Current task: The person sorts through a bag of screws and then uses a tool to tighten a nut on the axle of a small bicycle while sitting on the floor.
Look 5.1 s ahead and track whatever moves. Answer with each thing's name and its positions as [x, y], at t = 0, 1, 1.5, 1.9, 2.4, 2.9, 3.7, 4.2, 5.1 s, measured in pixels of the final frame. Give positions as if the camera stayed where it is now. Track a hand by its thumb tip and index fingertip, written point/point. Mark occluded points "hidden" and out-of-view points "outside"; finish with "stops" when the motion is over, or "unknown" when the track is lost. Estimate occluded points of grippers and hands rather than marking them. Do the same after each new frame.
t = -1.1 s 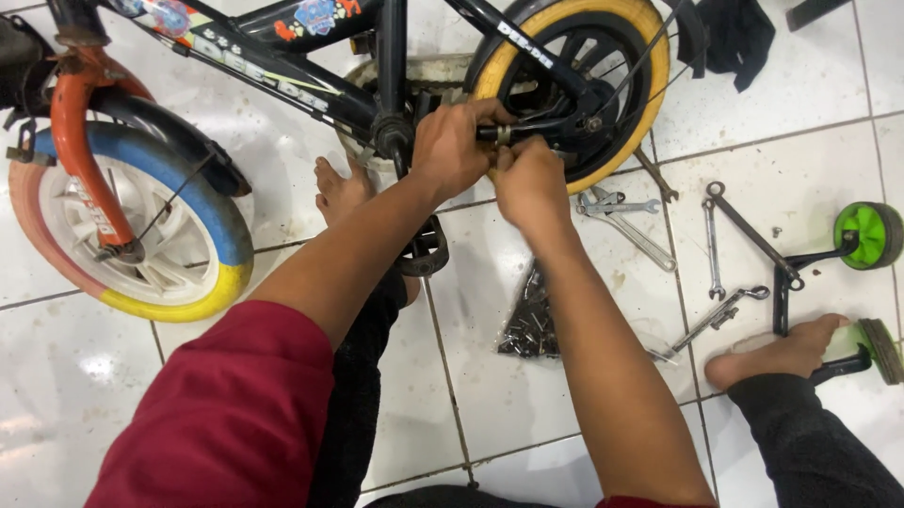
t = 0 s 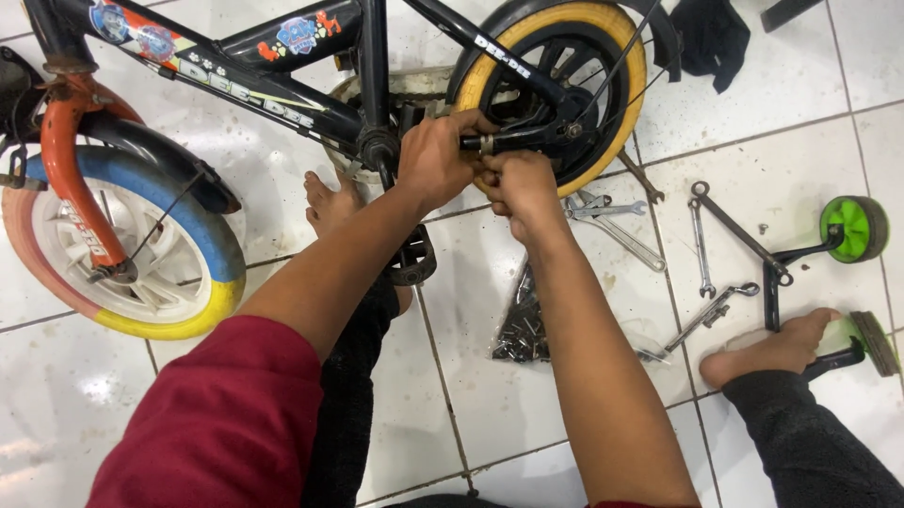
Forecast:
small red-handled screwdriver: [492, 168] [490, 165] [489, 165] [488, 164] [489, 165] [489, 167] [570, 238] [514, 186] [503, 185]
right hand: [486, 158]/[485, 164] [489, 160]/[480, 165] [492, 174]/[499, 157] [487, 154]/[485, 159] [486, 165]/[497, 156] [488, 157]/[486, 161] [549, 230]/[548, 226] [506, 189]/[507, 161] [488, 181]/[492, 162]

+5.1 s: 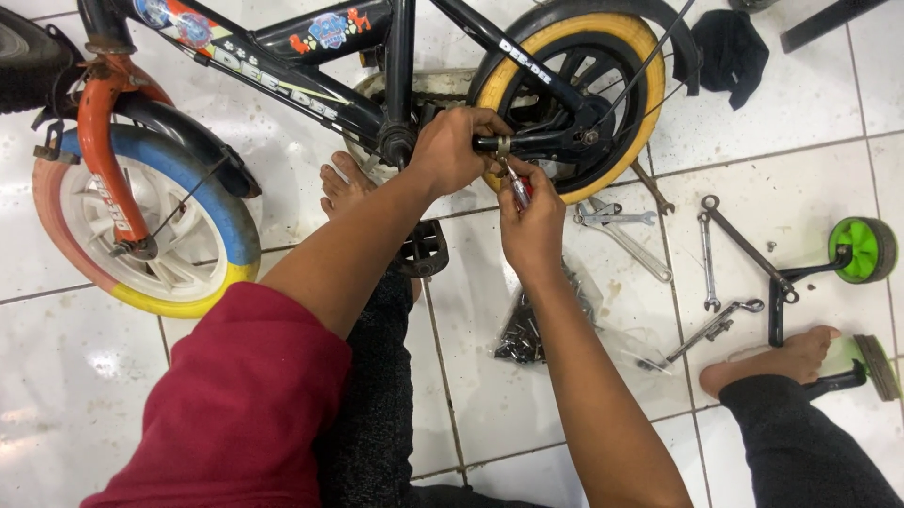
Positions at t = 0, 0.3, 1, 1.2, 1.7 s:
small red-handled screwdriver: [518, 188] [514, 188] [501, 169] [502, 169] [509, 174]
right hand: [505, 183]/[510, 165] [502, 183]/[506, 165] [505, 160]/[504, 169] [513, 158]/[498, 165] [503, 157]/[491, 172]

